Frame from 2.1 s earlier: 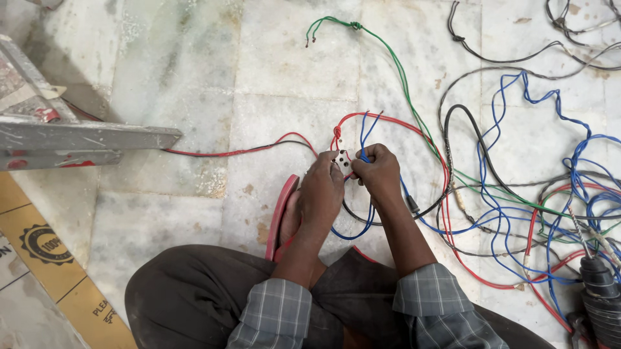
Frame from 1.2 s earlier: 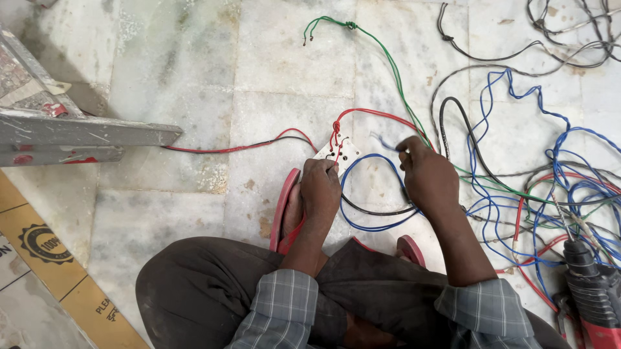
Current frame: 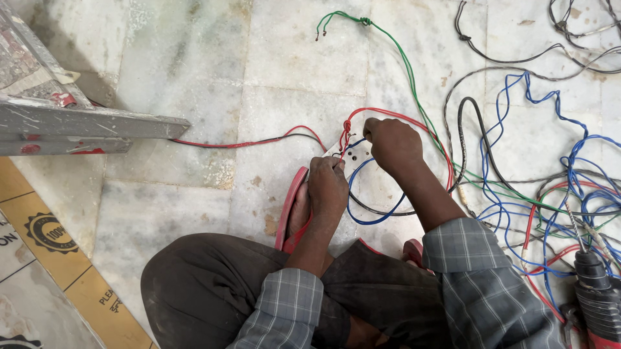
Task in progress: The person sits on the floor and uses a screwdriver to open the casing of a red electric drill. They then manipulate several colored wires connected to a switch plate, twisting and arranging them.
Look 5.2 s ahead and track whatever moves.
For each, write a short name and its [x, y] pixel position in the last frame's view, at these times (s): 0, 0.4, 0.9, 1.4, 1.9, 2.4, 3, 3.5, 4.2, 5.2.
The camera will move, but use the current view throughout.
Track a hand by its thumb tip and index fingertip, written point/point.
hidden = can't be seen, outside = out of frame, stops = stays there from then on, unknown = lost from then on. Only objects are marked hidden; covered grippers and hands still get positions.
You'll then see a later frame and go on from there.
blue twin wire: [361, 165] [361, 165] [361, 173] [355, 172] [356, 167] [353, 173] [353, 169] [402, 184] [398, 174] [395, 174]
left hand: [341, 163]/[339, 162] [341, 164]/[338, 163] [341, 163]/[338, 162] [341, 162]/[338, 161] [339, 160]/[337, 161] [340, 161]/[339, 162] [340, 158]/[337, 158] [339, 153]/[335, 148] [340, 147]/[336, 142] [344, 154]/[341, 147]
right hand: [372, 137]/[370, 135] [379, 148]/[371, 140] [379, 163]/[366, 154] [361, 151]/[365, 149] [369, 149]/[371, 151] [354, 153]/[359, 151] [358, 139]/[364, 142] [352, 151]/[360, 154] [356, 151]/[362, 154] [364, 155]/[367, 157]

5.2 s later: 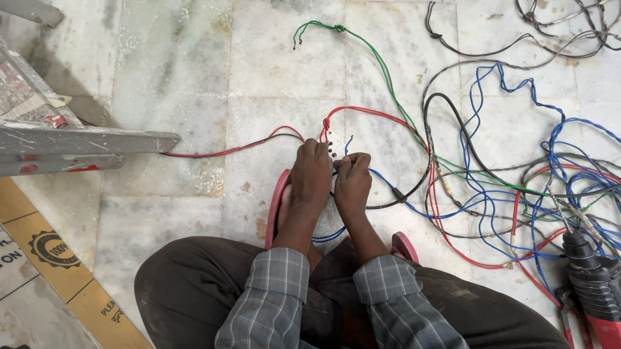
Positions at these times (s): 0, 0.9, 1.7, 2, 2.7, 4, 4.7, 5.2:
blue twin wire: [377, 174] [378, 174] [380, 175] [380, 174] [379, 174] [382, 182] [383, 181] [339, 174]
right hand: [346, 157]/[349, 160] [344, 157]/[348, 160] [346, 156]/[345, 154] [347, 156]/[351, 149] [342, 156]/[345, 154] [343, 152]/[343, 153] [342, 151]/[343, 151] [341, 142]/[341, 144]

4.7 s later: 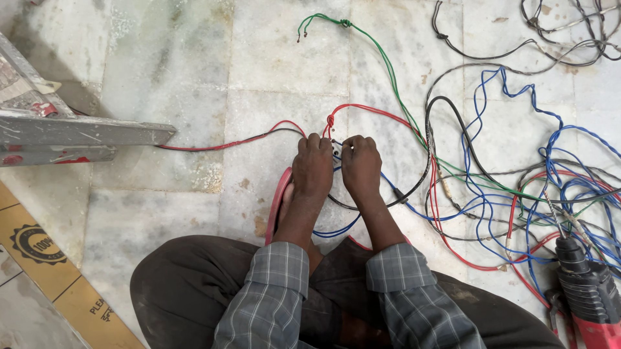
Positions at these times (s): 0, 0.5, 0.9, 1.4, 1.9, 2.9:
blue twin wire: [386, 179] [341, 169] [346, 166] [342, 171] [343, 170] [339, 186]
right hand: [346, 146]/[348, 146] [346, 137]/[346, 139] [344, 137]/[345, 137] [341, 141]/[344, 141] [344, 140]/[349, 135] [339, 162]/[340, 157]

